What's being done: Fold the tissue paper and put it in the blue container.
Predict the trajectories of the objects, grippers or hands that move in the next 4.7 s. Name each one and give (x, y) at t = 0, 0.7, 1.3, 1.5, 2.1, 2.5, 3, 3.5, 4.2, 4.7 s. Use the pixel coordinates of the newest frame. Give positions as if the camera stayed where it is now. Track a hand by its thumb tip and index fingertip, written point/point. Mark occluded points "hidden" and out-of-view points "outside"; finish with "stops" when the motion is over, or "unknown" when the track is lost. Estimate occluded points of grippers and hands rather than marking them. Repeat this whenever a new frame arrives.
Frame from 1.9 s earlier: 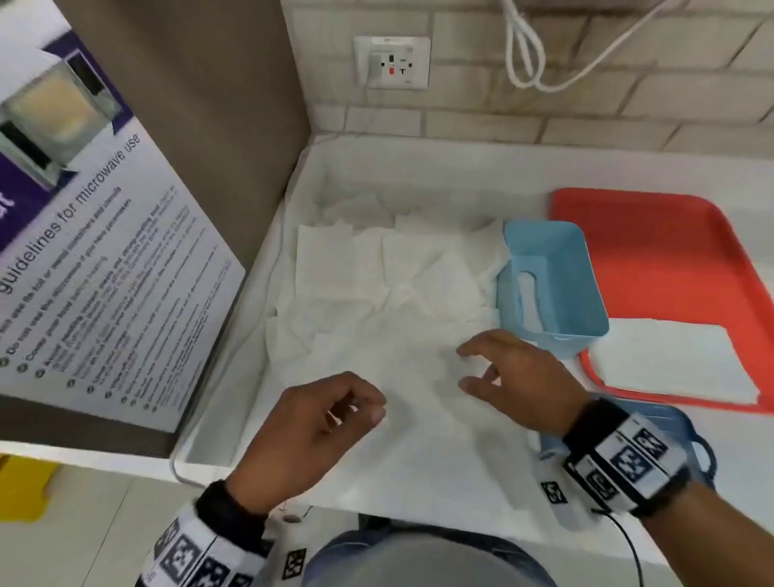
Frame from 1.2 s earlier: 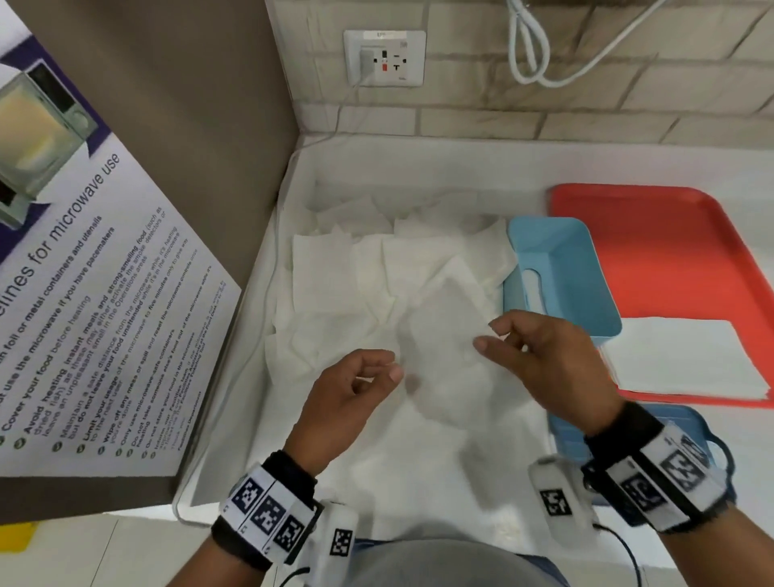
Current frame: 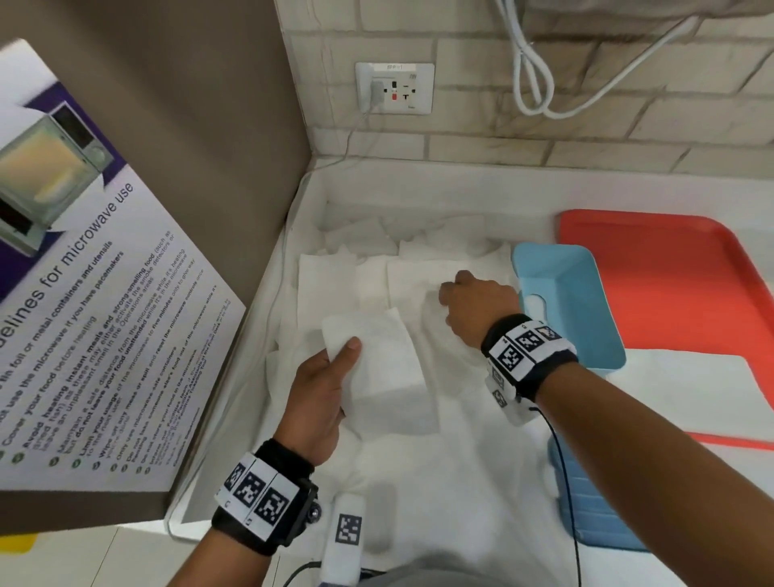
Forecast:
stack of white tissues: (380, 372) (372, 356) (415, 377) (396, 356) (365, 368) (362, 381) (351, 363) (370, 318) (344, 335) (329, 348)
white tissue sheet: (426, 288) (447, 358) hidden hidden hidden hidden hidden hidden hidden hidden
white tissue sheet: hidden hidden hidden (418, 281) (418, 281) (418, 281) (414, 264) (410, 378) hidden hidden
left hand: (355, 342)/(370, 334) (356, 323)/(374, 313) (402, 349)/(402, 327) (389, 353)/(391, 327) (369, 372)/(362, 342) (362, 379)/(354, 345) (341, 342)/(339, 325) (371, 333)/(389, 323) (346, 337)/(336, 313) (328, 342)/(317, 320)
right hand: (457, 310)/(448, 296) (467, 304)/(476, 319) (440, 317)/(446, 314) (420, 357)/(421, 338) (418, 322)/(419, 301) (406, 291)/(416, 249) (431, 242)/(437, 247) (432, 324)/(435, 330) (423, 330)/(426, 324) (423, 386)/(428, 345)

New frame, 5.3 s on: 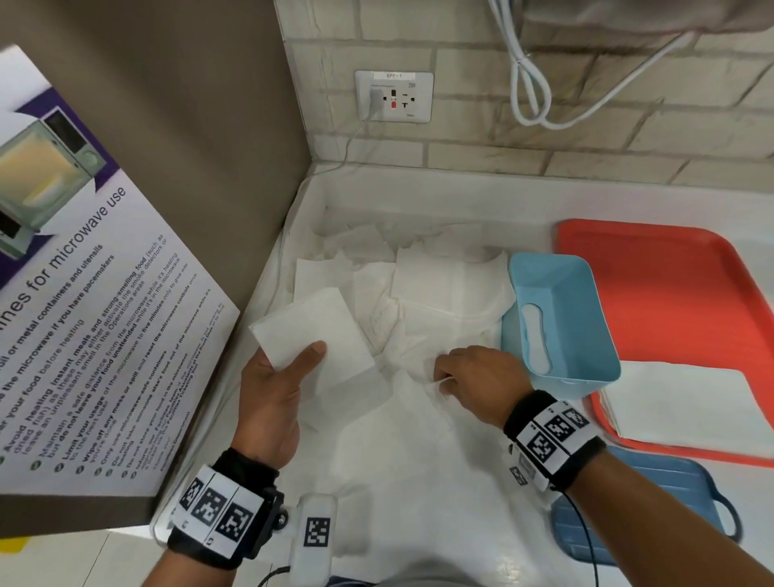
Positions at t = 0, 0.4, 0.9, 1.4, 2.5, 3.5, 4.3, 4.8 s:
stack of white tissues: (323, 355) (322, 341) (320, 334) (319, 327) (372, 347) (389, 353) (354, 345) (326, 337)
white tissue sheet: (429, 369) (440, 338) (452, 378) (453, 343) (463, 304) hidden hidden hidden
left hand: (321, 349)/(312, 326) (315, 334)/(312, 314) (316, 329)/(303, 304) (313, 316)/(300, 292) (360, 331)/(370, 307) (375, 315)/(361, 277) (339, 313)/(329, 287) (316, 312)/(312, 292)
right hand: (441, 377)/(438, 374) (466, 289)/(468, 315) (453, 339)/(454, 345) (465, 293)/(465, 305) (486, 267)/(474, 228) (393, 356)/(404, 324) (417, 324)/(420, 336) (423, 334)/(441, 342)

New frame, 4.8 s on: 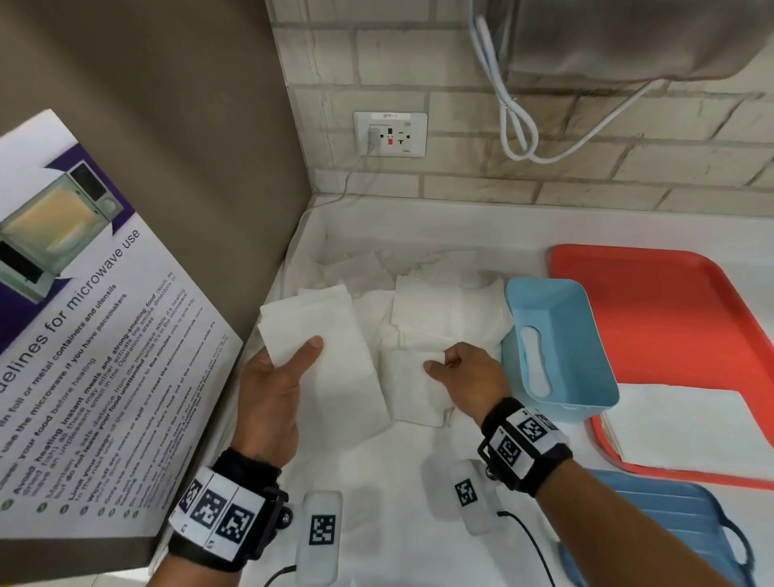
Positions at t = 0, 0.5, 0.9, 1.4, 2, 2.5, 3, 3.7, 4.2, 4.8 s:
stack of white tissues: (329, 367) (329, 357) (367, 386) (402, 391) (383, 374) (368, 364) (302, 327) (306, 352) (352, 347) (417, 385)
white tissue sheet: (415, 386) (426, 329) (435, 400) hidden hidden hidden hidden hidden hidden hidden
white tissue sheet: hidden hidden hidden hidden hidden hidden (420, 436) (396, 431) (442, 420) hidden
left hand: (319, 342)/(315, 323) (308, 330)/(305, 295) (375, 337)/(403, 328) (392, 346)/(396, 322) (352, 325)/(351, 302) (364, 335)/(350, 312) (307, 321)/(296, 297) (301, 336)/(292, 311) (352, 333)/(351, 311) (405, 353)/(409, 324)
right hand: (423, 361)/(442, 369) (444, 319)/(442, 322) (413, 336)/(410, 337) (425, 346)/(428, 321) (401, 378)/(409, 359) (396, 420)/(390, 406) (446, 429)/(450, 417) (410, 420)/(434, 422) (423, 389)/(413, 385) (409, 309)/(414, 292)

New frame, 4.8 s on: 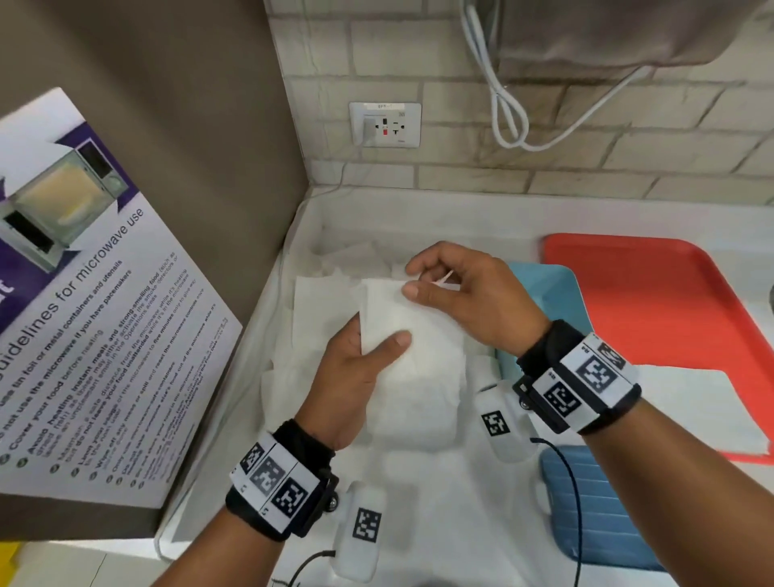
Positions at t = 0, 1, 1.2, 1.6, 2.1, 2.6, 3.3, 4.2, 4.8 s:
stack of white tissues: (412, 361) (387, 346) (385, 350) (404, 379) (399, 394) (403, 397) (389, 426) (424, 398) (506, 343)
left hand: (400, 331)/(404, 304) (354, 314)/(356, 295) (351, 324)/(343, 300) (358, 386)/(355, 376) (366, 404)/(358, 388) (370, 414)/(369, 399) (364, 428)/(367, 420) (379, 388)/(370, 367) (466, 309)/(467, 294)
right hand: (404, 287)/(409, 271) (420, 330)/(419, 362) (428, 383)/(433, 362) (445, 379)/(451, 370) (443, 401)/(446, 389) (430, 415)/(432, 384) (437, 424)/(423, 408) (471, 383)/(470, 350) (559, 341)/(548, 331)

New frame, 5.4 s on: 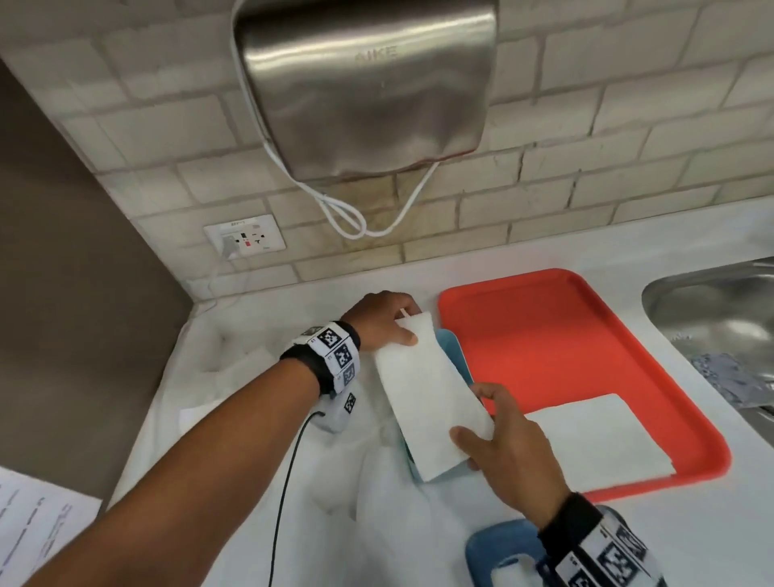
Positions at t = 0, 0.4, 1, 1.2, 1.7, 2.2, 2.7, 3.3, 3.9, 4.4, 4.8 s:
stack of white tissues: (429, 393) (432, 404) (431, 394) (432, 399) (441, 399) (429, 416) (334, 440) stops
stack of white tissues: hidden hidden hidden hidden hidden hidden hidden (278, 577) (256, 520) (235, 519) (265, 518)
white tissue sheet: hidden hidden hidden hidden hidden hidden hidden (332, 550) (321, 557) (239, 583) hidden
left hand: (415, 340)/(418, 319) (425, 350)/(431, 352) (426, 368)/(421, 370) (415, 372)/(421, 370) (431, 415)/(426, 393) (445, 399)/(436, 402) (289, 491)/(285, 490) (309, 551)/(289, 530) (231, 492)/(237, 491) (241, 481)/(251, 467) (239, 488)/(256, 459)
right hand: (456, 424)/(470, 391) (452, 423)/(451, 416) (407, 427)/(415, 430) (404, 435)/(430, 460) (386, 492)/(445, 473) (394, 485)/(438, 467) (358, 493)/(367, 494) (333, 533)/(350, 531) (331, 522)/(330, 513) (217, 482)/(220, 481) (235, 461)/(237, 461)

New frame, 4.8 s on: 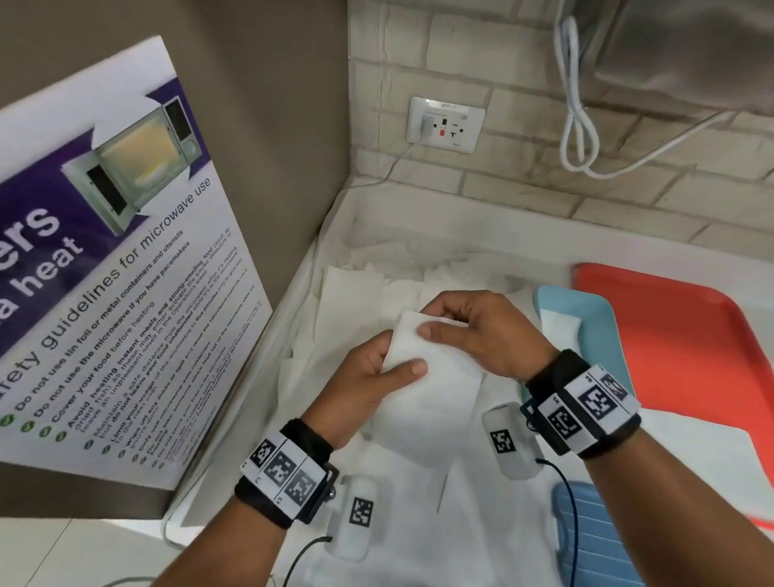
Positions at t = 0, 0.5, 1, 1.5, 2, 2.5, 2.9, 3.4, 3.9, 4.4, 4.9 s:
stack of white tissues: (427, 387) (401, 359) (394, 357) (402, 389) (441, 384) (461, 388) (447, 356) (436, 349) (413, 346) (386, 326) (386, 334)
white tissue sheet: (474, 478) (474, 478) (480, 445) (469, 438) hidden hidden hidden hidden hidden hidden hidden
white tissue sheet: hidden hidden hidden hidden hidden hidden hidden hidden hidden (482, 418) (496, 373)
left hand: (417, 352)/(422, 335) (392, 345)/(392, 318) (381, 343)/(371, 314) (423, 355)/(455, 357) (433, 370)/(432, 366) (443, 351)/(442, 348) (434, 324)/(419, 322) (414, 304)/(395, 279) (407, 328)/(404, 307) (386, 326)/(352, 283) (379, 325)/(398, 315)
right hand: (418, 329)/(420, 329) (478, 409)/(453, 389) (474, 398)/(470, 387) (447, 401)/(453, 385) (479, 340)/(481, 332) (449, 341)/(456, 328) (452, 346)/(447, 318) (443, 347)/(445, 312) (449, 354)/(451, 341) (483, 416)/(469, 407) (491, 329)/(505, 337)

